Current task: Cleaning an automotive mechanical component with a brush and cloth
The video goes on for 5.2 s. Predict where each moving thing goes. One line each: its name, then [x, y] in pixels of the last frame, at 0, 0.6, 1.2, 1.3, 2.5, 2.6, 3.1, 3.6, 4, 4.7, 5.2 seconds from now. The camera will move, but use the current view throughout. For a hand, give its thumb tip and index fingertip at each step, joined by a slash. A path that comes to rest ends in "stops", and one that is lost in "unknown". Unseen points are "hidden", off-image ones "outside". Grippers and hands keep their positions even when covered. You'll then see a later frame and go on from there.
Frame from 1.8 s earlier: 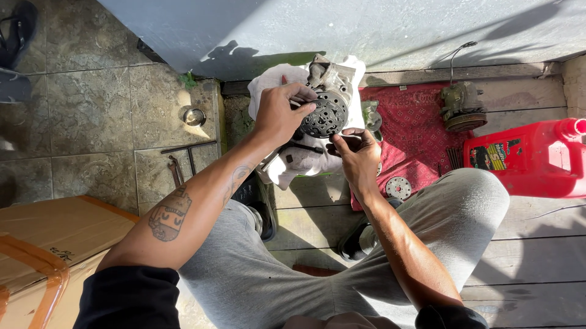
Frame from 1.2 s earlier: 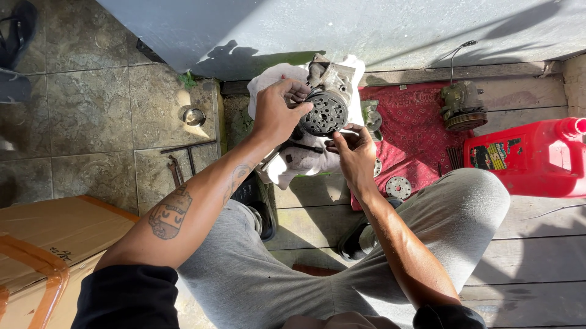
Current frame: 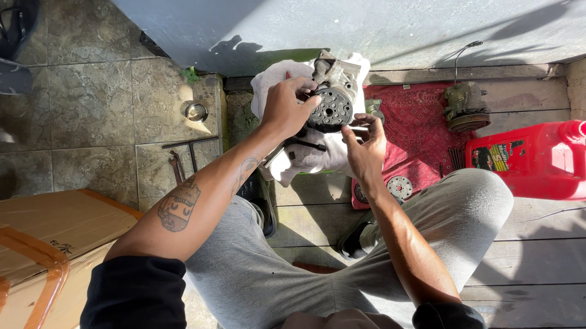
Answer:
left hand: [317, 98]/[315, 86] [314, 109]/[312, 90] [315, 111]/[309, 97] [317, 113]/[310, 97] [307, 104]/[306, 101] [307, 103]/[309, 103] [309, 106]/[308, 102] [303, 103]/[302, 101] [295, 87]/[297, 83] [289, 78]/[292, 78] [289, 72]/[291, 73]
right hand: [343, 125]/[356, 116] [342, 117]/[355, 111] [337, 116]/[354, 114] [338, 117]/[354, 115] [325, 131]/[353, 93] [324, 132]/[353, 93] [323, 133]/[351, 93] [321, 133]/[351, 92] [372, 105]/[404, 85] [384, 135]/[394, 132] [387, 162]/[402, 155]

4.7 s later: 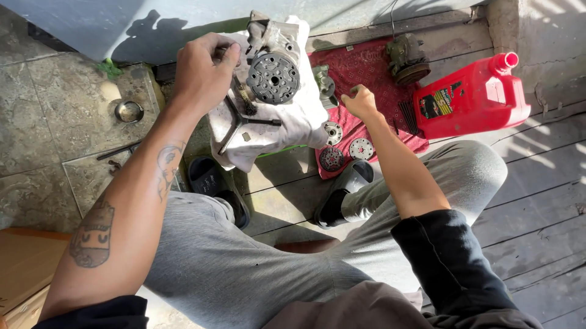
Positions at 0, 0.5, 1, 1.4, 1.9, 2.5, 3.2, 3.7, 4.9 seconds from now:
grey metal compressor body: [274, 50] [274, 50] [274, 50] [291, 41] [290, 39] [295, 39] [289, 40] [289, 42] [275, 53]
left hand: [234, 50]/[237, 50] [233, 44]/[236, 44] [273, 52]/[245, 28] [286, 77]/[266, 6] [290, 78]/[255, 3] [320, 64]/outside [308, 68]/[258, 8] [313, 67]/[261, 10] [291, 46]/[220, 7]
right hand: [345, 98]/[353, 93] [352, 125]/[365, 115] [341, 128]/[353, 117] [343, 129]/[349, 114] [344, 128]/[349, 115] [343, 128]/[348, 116] [343, 128]/[346, 118] [344, 128]/[347, 121] [334, 101]/[354, 86]

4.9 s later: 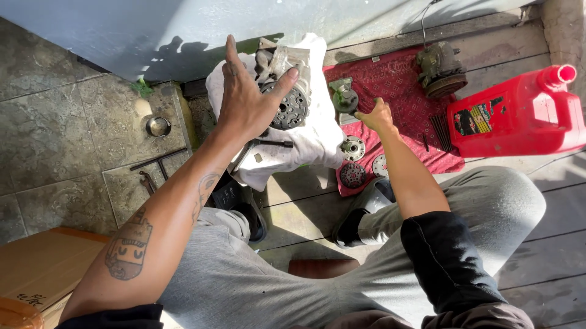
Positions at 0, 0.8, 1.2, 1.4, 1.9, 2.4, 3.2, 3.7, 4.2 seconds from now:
metal compressor end cover with star-shaped chamber: [344, 101] [347, 93] [367, 66] [382, 1] [190, 178] [190, 190] [282, 149] [262, 241] [242, 124]
small red-tipped brush: [252, 114] [252, 114] [252, 114] [252, 114] [252, 114] [252, 114] [252, 114] [255, 107] [218, 71]
left hand: [296, 73]/[228, 36] [239, 62]/[171, 33] [213, 58]/[139, 35] [210, 66]/[127, 26] [152, 93]/[189, 40] [157, 94]/[236, 93] [226, 109]/[222, 96] [260, 108]/[246, 102] [224, 72]/[225, 73]
right hand: [356, 115]/[379, 99] [333, 110]/[361, 94] [356, 79]/[379, 68] [357, 34]/outside [308, 104]/[238, 107] [302, 112]/[267, 114] [379, 72]/[306, 40] [372, 95]/[299, 77] [346, 28]/[264, 5]

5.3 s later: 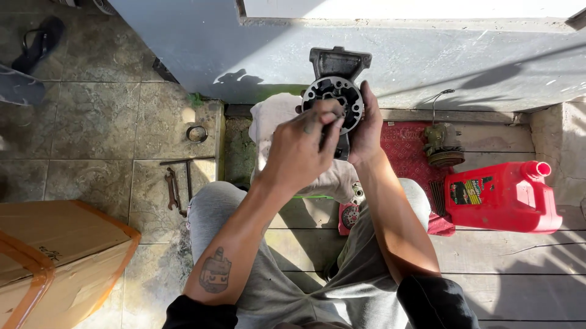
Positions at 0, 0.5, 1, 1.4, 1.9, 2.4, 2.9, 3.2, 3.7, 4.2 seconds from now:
metal compressor end cover with star-shaped chamber: [332, 104] [334, 111] [316, 117] [313, 118] [316, 116] [312, 131] [327, 127] [324, 134] [321, 140] [322, 135]
small red-tipped brush: [328, 119] [306, 116] [277, 103] [257, 99] [251, 94] [253, 102] [307, 110] [301, 122] [279, 118] [278, 109]
left hand: [344, 120]/[335, 121] [319, 113]/[314, 112] [295, 96]/[286, 95] [269, 95]/[259, 94] [272, 86]/[265, 81] [279, 93]/[269, 94] [324, 99]/[322, 97] [314, 109]/[317, 102] [295, 105]/[294, 107] [294, 104]/[290, 101]
right hand: [371, 86]/[339, 85] [368, 92]/[342, 87] [337, 103]/[328, 85] [342, 97]/[317, 96] [343, 92]/[318, 95] [335, 105]/[319, 100] [348, 104]/[324, 106] [342, 112]/[324, 108] [344, 120]/[327, 118] [347, 114]/[329, 111]

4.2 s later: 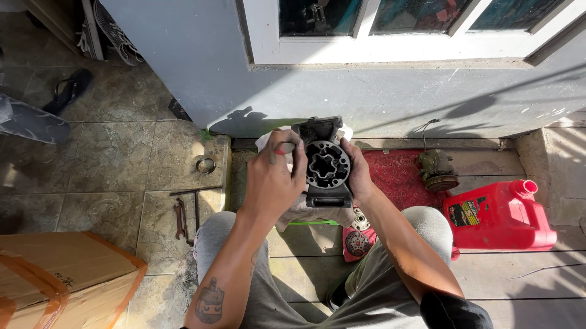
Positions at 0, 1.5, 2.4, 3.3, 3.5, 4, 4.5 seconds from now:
metal compressor end cover with star-shaped chamber: [325, 164] [337, 155] [344, 156] [340, 156] [344, 162] stops
small red-tipped brush: [286, 149] [331, 169] [326, 165] [331, 158] [326, 153] [330, 161] [335, 160]
left hand: [300, 144]/[297, 142] [338, 167]/[337, 171] [333, 166]/[336, 162] [337, 163]/[336, 150] [332, 160]/[335, 148] [338, 159]/[338, 156] [337, 160]/[339, 159]
right hand: [348, 146]/[331, 142] [368, 137]/[343, 136] [372, 137]/[348, 134] [368, 138]/[350, 144] [370, 142]/[348, 148] [369, 141]/[347, 141] [370, 139]/[350, 140]

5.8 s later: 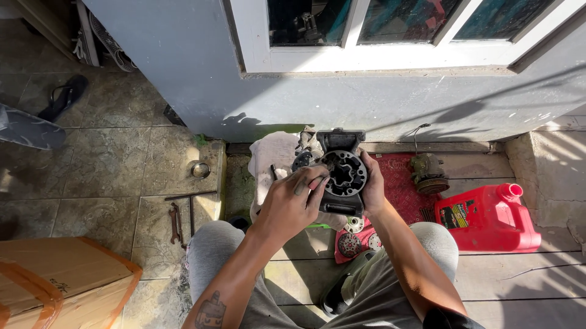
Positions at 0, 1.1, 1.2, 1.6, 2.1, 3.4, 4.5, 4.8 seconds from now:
metal compressor end cover with star-shaped chamber: [342, 173] [336, 166] [337, 167] [335, 165] [338, 163] [354, 153] [357, 155] [354, 158]
small red-tipped brush: [321, 175] [326, 173] [314, 165] [323, 172] [325, 169] [322, 178] [313, 171] [309, 168]
left hand: [324, 177]/[324, 178] [336, 174]/[334, 173] [322, 164]/[321, 162] [333, 172]/[329, 170] [336, 171]/[334, 170] [335, 181]/[333, 176] [322, 170]/[322, 168] [317, 169]/[313, 167]
right hand: [367, 153]/[348, 150] [363, 149]/[339, 148] [363, 150]/[344, 148] [359, 145]/[337, 141] [362, 149]/[342, 146] [382, 137]/[363, 134] [392, 143]/[375, 141] [387, 145]/[369, 142]

